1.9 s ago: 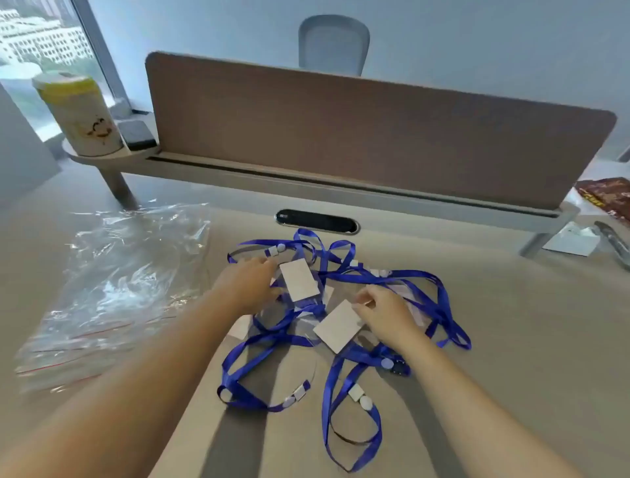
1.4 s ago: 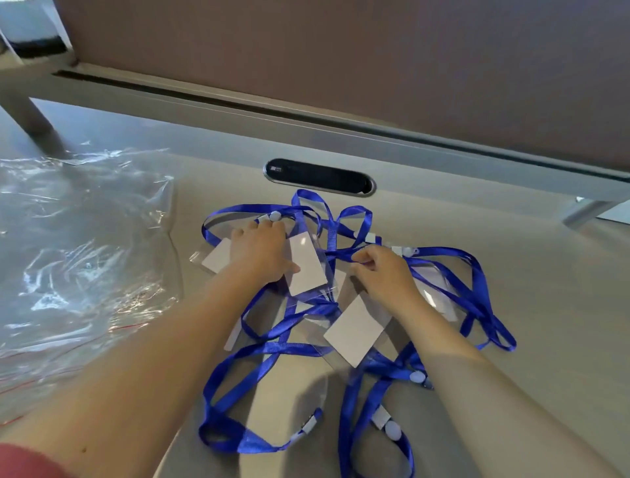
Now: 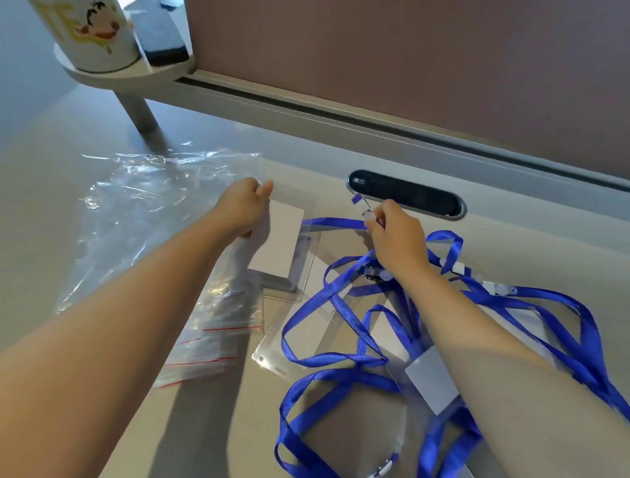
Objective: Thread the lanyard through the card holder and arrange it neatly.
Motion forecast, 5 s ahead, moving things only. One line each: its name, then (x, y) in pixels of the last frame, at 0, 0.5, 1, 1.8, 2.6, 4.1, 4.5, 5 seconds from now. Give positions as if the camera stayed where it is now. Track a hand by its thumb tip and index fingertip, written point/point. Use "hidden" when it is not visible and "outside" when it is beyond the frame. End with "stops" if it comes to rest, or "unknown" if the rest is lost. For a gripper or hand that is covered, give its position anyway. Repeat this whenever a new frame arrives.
clear card holder with white card: (278, 239) (348, 206) (481, 176) (444, 88) (350, 331) (353, 419) outside outside
blue lanyard with white clip: (352, 281) (431, 257) (477, 271) (471, 257) (428, 249) (329, 370) (270, 465) outside
left hand: (264, 179)/(265, 203) (324, 176)/(323, 184) (415, 112)/(437, 124) (384, 84)/(380, 82) (353, 286)/(346, 255) (342, 325)/(318, 336) (274, 385)/(273, 423) (89, 419)/(142, 454)
right hand: (368, 209)/(370, 216) (438, 168)/(430, 174) (469, 170)/(479, 179) (445, 177)/(448, 207) (402, 248)/(450, 262) (365, 333)/(361, 325) outside/(266, 420) (220, 457)/(213, 452)

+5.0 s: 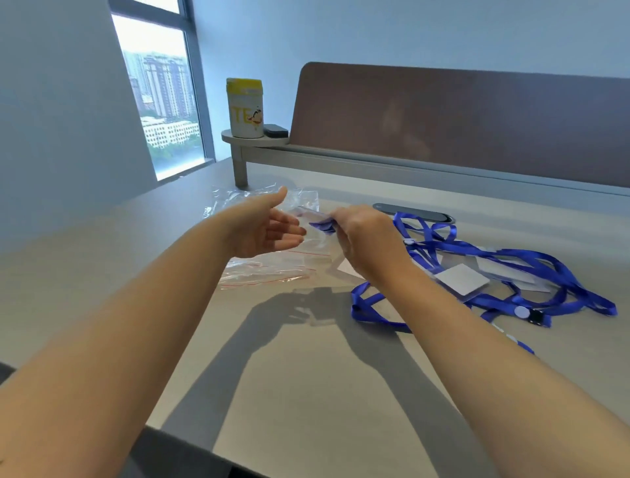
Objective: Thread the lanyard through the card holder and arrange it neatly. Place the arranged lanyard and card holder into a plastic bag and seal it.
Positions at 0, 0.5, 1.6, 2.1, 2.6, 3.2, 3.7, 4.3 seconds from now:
clear card holder with white card: (315, 217) (301, 210) (277, 206) (282, 203) (291, 208) (285, 251) (288, 263) (285, 267)
blue lanyard with white clip: (324, 226) (306, 218) (282, 213) (284, 204) (292, 209) (285, 251) (288, 261) (285, 265)
clear zip bag with red seal: (271, 217) (271, 217) (250, 228) (269, 222) (277, 205) (275, 217) (278, 229) (279, 237)
left hand: (289, 191)/(302, 225) (239, 247)/(230, 226) (241, 203)/(244, 193) (249, 164)/(253, 171) (249, 126)/(261, 136) (265, 147)/(270, 149) (266, 160)/(267, 163) (269, 174)/(271, 176)
right hand: (338, 236)/(334, 234) (316, 209)/(311, 205) (293, 192)/(289, 185) (292, 174)/(284, 176) (297, 145)/(296, 153) (278, 152)/(279, 159) (281, 167)/(281, 169) (269, 174)/(272, 180)

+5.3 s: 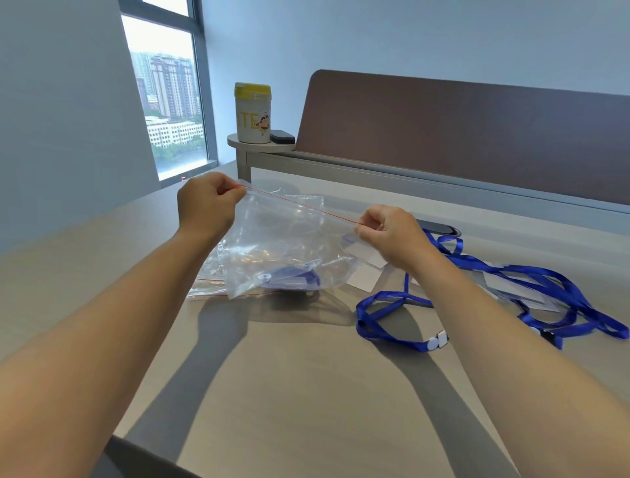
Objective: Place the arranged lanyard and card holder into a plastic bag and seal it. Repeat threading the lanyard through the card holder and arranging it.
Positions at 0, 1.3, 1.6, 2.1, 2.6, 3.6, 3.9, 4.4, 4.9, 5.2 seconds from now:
clear card holder with white card: (293, 280) (298, 305) (312, 285) (526, 293) outside outside stops
blue lanyard with white clip: (293, 278) (301, 287) (314, 262) (531, 269) outside outside stops
clear zip bag with red seal: (287, 246) (296, 349) (302, 324) (529, 330) outside outside stops
clear card holder with white card: (473, 295) (473, 295) (473, 295) hidden hidden (573, 286) (510, 269) (520, 240) (566, 194) (551, 233)
blue lanyard with black clip: (543, 330) (543, 330) (543, 330) (543, 330) (543, 330) (543, 330) (543, 330) (592, 275) outside (615, 299)
left hand: (239, 179)/(236, 178) (278, 299)/(261, 301) (285, 278)/(274, 280) (440, 266)/(441, 273) (511, 321)/(475, 285) (564, 265)/(565, 270) (500, 260)/(498, 248) (506, 220)/(502, 208) (538, 183)/(544, 172) (531, 222)/(534, 200)
right hand: (351, 223)/(351, 227) (321, 302)/(332, 308) (328, 284)/(339, 281) (546, 283)/(560, 290) outside outside (548, 353)/(549, 351) outside outside (619, 221)/(592, 203)

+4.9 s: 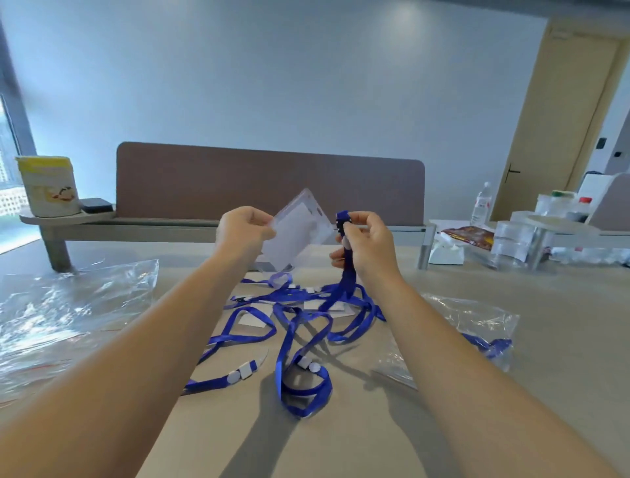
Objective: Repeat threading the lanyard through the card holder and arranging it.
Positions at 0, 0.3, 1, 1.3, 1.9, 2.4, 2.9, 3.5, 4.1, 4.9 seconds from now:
clear card holder with white card: (293, 233) (296, 261) (315, 242) (301, 240) (273, 221) (273, 328) (253, 273) (266, 264) (270, 304) (232, 302)
blue lanyard with black clip: (345, 276) (338, 299) (325, 311) (320, 304) (307, 282) (315, 303) (274, 272) (273, 295) (271, 302) (246, 292)
left hand: (271, 228)/(275, 220) (276, 256)/(283, 238) (297, 243)/(300, 241) (279, 233)/(275, 231) (241, 217)/(241, 218) (261, 293)/(272, 292) (236, 245)/(225, 239) (242, 248)/(248, 250) (266, 276)/(258, 277) (242, 281)/(237, 288)
right hand: (346, 223)/(341, 217) (317, 247)/(308, 236) (301, 249)/(299, 251) (297, 247)/(300, 244) (299, 278)/(290, 293) (307, 286)/(318, 303) (278, 271)/(265, 283) (299, 284)/(312, 308) (285, 265)/(286, 276) (252, 298)/(243, 286)

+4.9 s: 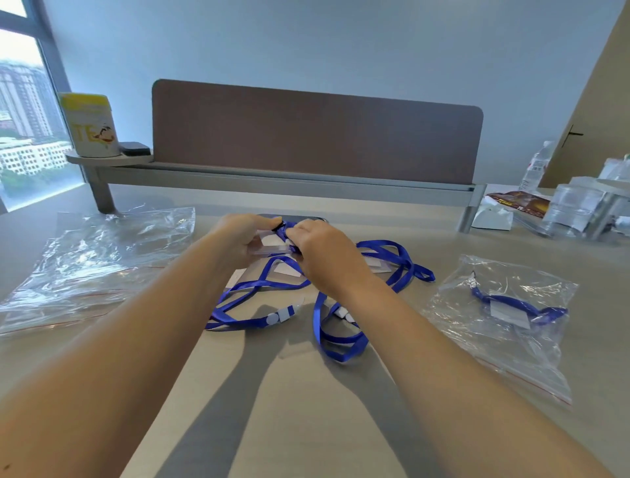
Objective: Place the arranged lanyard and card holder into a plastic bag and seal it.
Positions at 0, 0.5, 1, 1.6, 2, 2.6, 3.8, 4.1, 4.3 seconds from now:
clear card holder with white card: (274, 244) (185, 229) (136, 234) (111, 208) (136, 225) (121, 240) (111, 280) stops
blue lanyard with black clip: (286, 237) (189, 240) (150, 245) (120, 220) (148, 235) (126, 241) (111, 279) stops
clear zip bag with red seal: (118, 246) (118, 246) (118, 246) (106, 243) (95, 242) (104, 240) (94, 258) (94, 260) (99, 258)
left hand: (282, 225)/(278, 231) (105, 242)/(108, 258) (93, 280)/(85, 264) (83, 227)/(90, 231) (79, 195)/(84, 209) (78, 176)/(80, 177) (75, 193)/(86, 197) (81, 197)/(89, 199) (76, 192)/(83, 197)
right hand: (295, 241)/(285, 230) (194, 231)/(191, 226) (158, 237)/(155, 238) (134, 209)/(132, 203) (152, 221)/(148, 210) (99, 185)/(120, 211) (73, 201)/(86, 206) (71, 204)/(82, 211) (79, 200)/(90, 208)

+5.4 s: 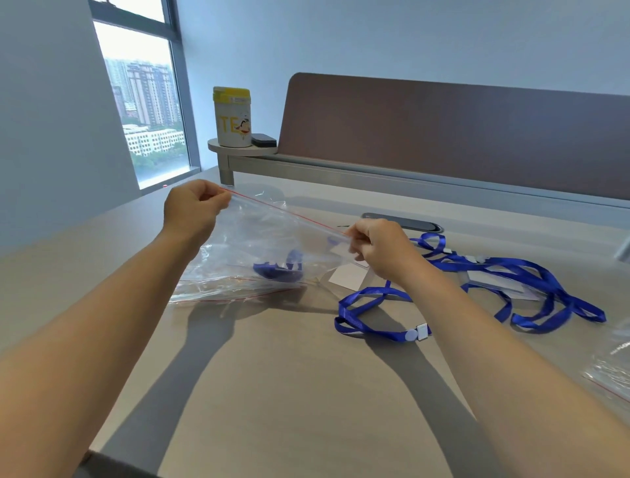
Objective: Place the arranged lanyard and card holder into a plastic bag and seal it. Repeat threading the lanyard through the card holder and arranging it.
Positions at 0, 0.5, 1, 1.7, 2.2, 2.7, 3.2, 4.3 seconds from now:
clear card holder with white card: (279, 270) (278, 301) (281, 301) (533, 277) outside outside outside hidden
blue lanyard with black clip: (280, 268) (274, 301) (267, 295) (530, 266) outside outside outside outside
clear zip bag with red seal: (268, 246) (267, 332) (266, 325) (530, 302) outside outside outside outside
clear card holder with white card: (497, 281) (497, 281) (497, 281) (497, 281) (497, 281) (510, 287) (490, 258) (467, 262)
blue lanyard with white clip: (489, 303) (489, 303) (489, 303) (489, 303) (489, 303) (489, 303) (489, 303) (587, 316)
left hand: (226, 186)/(226, 186) (216, 267)/(212, 296) (249, 295)/(239, 292) (423, 254)/(420, 252) (524, 296)/(522, 278) (507, 278)/(509, 269) (502, 233)/(504, 227) (455, 252)/(450, 244)
right hand: (357, 241)/(341, 236) (348, 324)/(341, 327) (305, 296)/(312, 298) (541, 269)/(554, 266) outside outside (602, 317)/(590, 315) (616, 247)/(606, 259)

